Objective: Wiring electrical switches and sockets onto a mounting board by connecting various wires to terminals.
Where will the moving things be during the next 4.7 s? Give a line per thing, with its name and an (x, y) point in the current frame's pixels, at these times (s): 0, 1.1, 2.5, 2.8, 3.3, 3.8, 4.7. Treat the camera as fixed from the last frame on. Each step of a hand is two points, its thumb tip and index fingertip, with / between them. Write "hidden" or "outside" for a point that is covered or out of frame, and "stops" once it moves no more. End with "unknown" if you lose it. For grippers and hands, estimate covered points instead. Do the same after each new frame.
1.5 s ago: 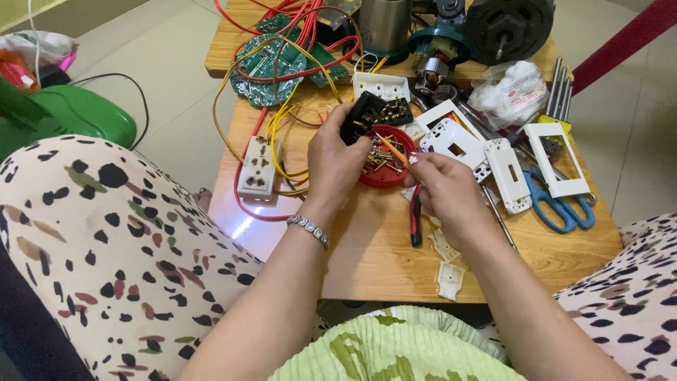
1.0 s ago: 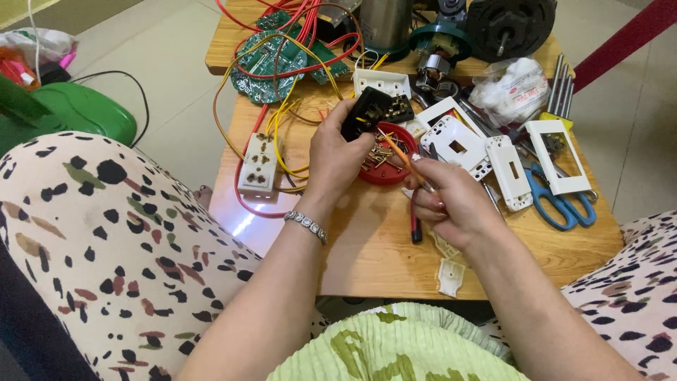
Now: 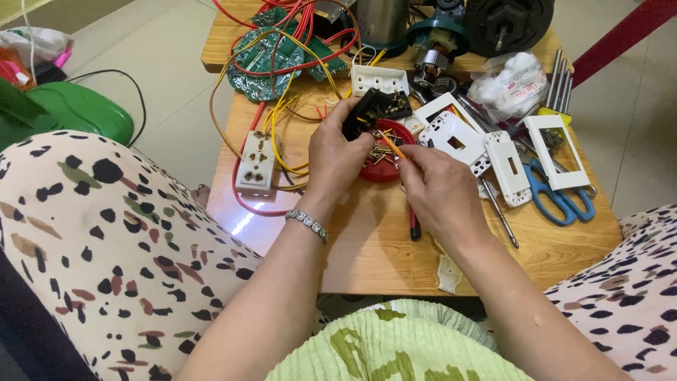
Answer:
black socket module: (364, 113) (367, 113) (369, 114) (371, 114) (371, 113) (371, 115) (393, 119)
orange tester screwdriver: (398, 152) (394, 149) (399, 153) (399, 151) (400, 151) (403, 154) (429, 204)
left hand: (367, 139)/(371, 105) (371, 138)/(373, 107) (371, 141)/(377, 106) (372, 142)/(378, 107) (374, 142)/(378, 107) (374, 143)/(380, 109) (378, 107)/(384, 103)
right hand: (406, 162)/(400, 153) (405, 164)/(396, 155) (402, 167)/(396, 154) (408, 162)/(399, 151) (408, 159)/(400, 149) (407, 162)/(394, 157) (428, 144)/(428, 125)

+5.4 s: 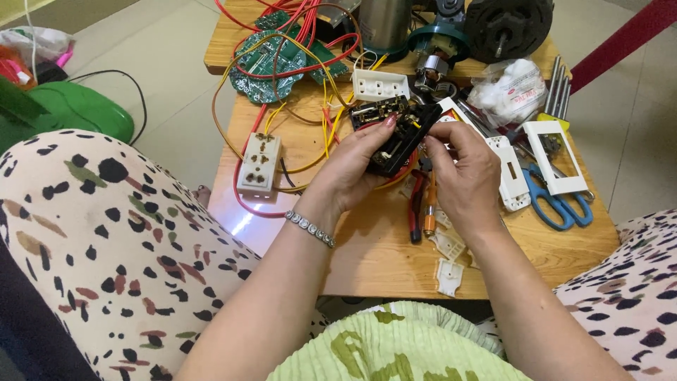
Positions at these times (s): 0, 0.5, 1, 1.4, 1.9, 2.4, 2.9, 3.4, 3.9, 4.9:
black socket module: (406, 138) (402, 135) (402, 142) (408, 136) (408, 127) (394, 121) (394, 125) (392, 121) (385, 123) (348, 127)
left hand: (393, 116)/(400, 122) (392, 119)/(392, 107) (407, 133)/(394, 112) (377, 98)/(387, 109) (397, 106)/(369, 120) (401, 135)/(395, 137) (388, 113)/(385, 144) (385, 111)/(391, 143) (387, 114)/(388, 150) (345, 123)/(350, 143)
right hand: (431, 137)/(424, 135) (427, 149)/(420, 134) (439, 133)/(430, 132) (444, 134)/(436, 146) (437, 142)/(426, 145) (434, 147)/(423, 152) (430, 146)/(421, 157) (425, 139)/(416, 155) (416, 148)/(409, 160) (424, 192)/(443, 175)

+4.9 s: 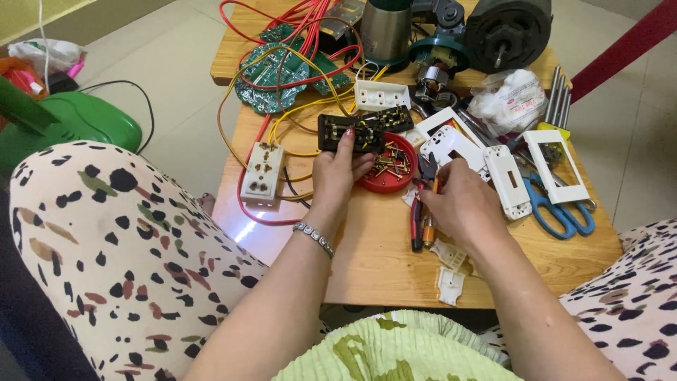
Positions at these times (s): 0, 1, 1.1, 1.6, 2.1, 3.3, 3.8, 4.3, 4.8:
black socket module: (350, 134) (366, 134) (367, 135) (370, 133) (372, 133) (376, 138) (374, 135) stops
orange tester screwdriver: (432, 211) (401, 164) (402, 164) (403, 165) (405, 166) (405, 169) (403, 168) (409, 167) (408, 163)
left hand: (347, 130)/(352, 150) (372, 138)/(370, 149) (373, 137)/(372, 150) (378, 140)/(377, 158) (379, 140)/(375, 154) (382, 149)/(376, 153) (379, 146)/(374, 154) (383, 143)/(376, 153) (381, 140)/(374, 150)
right hand: (425, 198)/(444, 182) (413, 178)/(403, 164) (415, 177)/(406, 164) (418, 179)/(409, 166) (417, 181)/(408, 165) (413, 178)/(409, 178) (418, 181)/(409, 176) (427, 179)/(412, 168) (433, 180)/(411, 164)

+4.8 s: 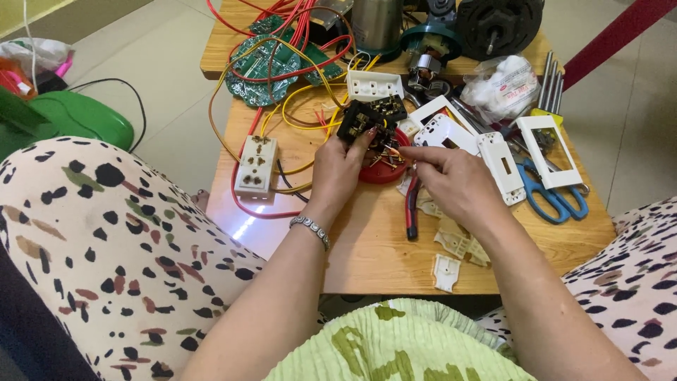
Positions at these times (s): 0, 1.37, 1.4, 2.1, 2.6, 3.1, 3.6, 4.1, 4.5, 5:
orange tester screwdriver: (402, 156) (428, 195) (428, 195) (429, 187) (430, 175) (407, 140) (411, 150) (417, 150) (422, 147) (413, 150)
left hand: (374, 132)/(368, 143) (373, 123)/(375, 146) (377, 126)/(379, 147) (370, 125)/(375, 144) (360, 124)/(362, 145) (361, 127)/(365, 143) (366, 131)/(366, 144) stops
right hand: (427, 172)/(405, 156) (430, 143)/(423, 137) (432, 142)/(423, 135) (438, 165)/(450, 170) (435, 182)/(440, 183) (425, 154)/(416, 147) (428, 158)/(422, 165) (423, 163)/(420, 153) (423, 158)/(426, 145) (434, 161)/(422, 162)

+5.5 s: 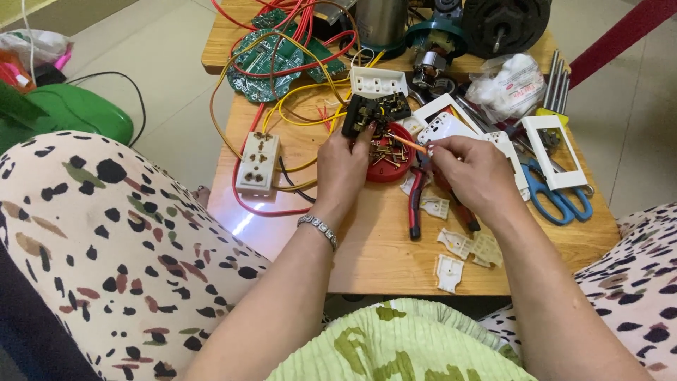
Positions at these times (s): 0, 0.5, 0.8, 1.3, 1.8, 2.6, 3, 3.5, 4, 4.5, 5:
black socket module: (366, 116) (366, 115) (362, 116) (376, 123) (395, 125) (387, 122) (395, 121) (386, 121) (381, 122) (380, 123) (385, 120)
orange tester screwdriver: (419, 147) (425, 146) (447, 145) (426, 220) stops
short yellow wire: hidden hidden hidden hidden (416, 138) (414, 139) (413, 142) (411, 142) (404, 149) stops
left hand: (371, 131)/(370, 143) (371, 132)/(372, 142) (371, 126)/(371, 144) (373, 123)/(377, 145) (408, 138)/(407, 170) (396, 130)/(393, 167) (407, 139)/(401, 172) (390, 128)/(396, 154) (388, 132)/(387, 167) (384, 133)/(381, 169) (388, 131)/(382, 169)
right hand: (436, 160)/(426, 154) (437, 162)/(427, 142) (443, 159)/(440, 134) (434, 148)/(430, 139) (422, 151)/(422, 145) (428, 147)/(422, 143) (419, 149)/(419, 144) (427, 144)/(422, 144) (417, 155)/(414, 148) (412, 163)/(406, 157) (415, 161)/(412, 153)

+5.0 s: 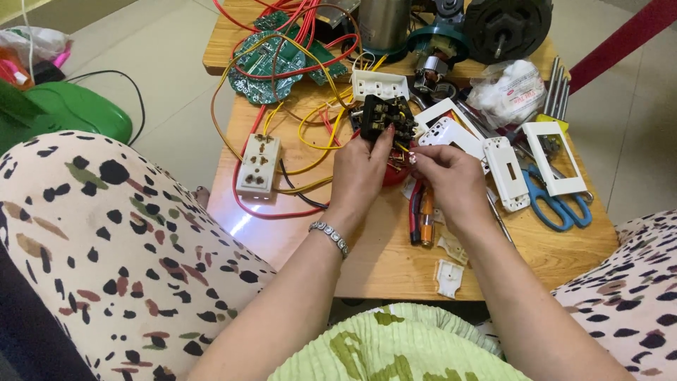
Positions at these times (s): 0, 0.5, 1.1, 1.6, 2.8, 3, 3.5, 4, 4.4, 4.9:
short yellow wire: (403, 149) (414, 144) (408, 138) (415, 142) (411, 141) (409, 141) (408, 140) (404, 142) (406, 142) (419, 145)
left hand: (389, 131)/(382, 169) (395, 129)/(388, 160) (387, 121)/(384, 166) (396, 128)/(394, 158) (389, 126)/(390, 169) (391, 125)/(391, 167) (389, 124)/(390, 168) (386, 124)/(381, 167) (388, 126)/(385, 170) (404, 134)/(400, 176)
right hand: (416, 162)/(412, 154) (431, 147)/(431, 148) (441, 137)/(424, 141) (433, 146)/(422, 150) (427, 143)/(425, 144) (425, 142)/(422, 146) (427, 145)/(421, 144) (415, 151)/(412, 153) (422, 146)/(418, 152) (438, 142)/(427, 152)

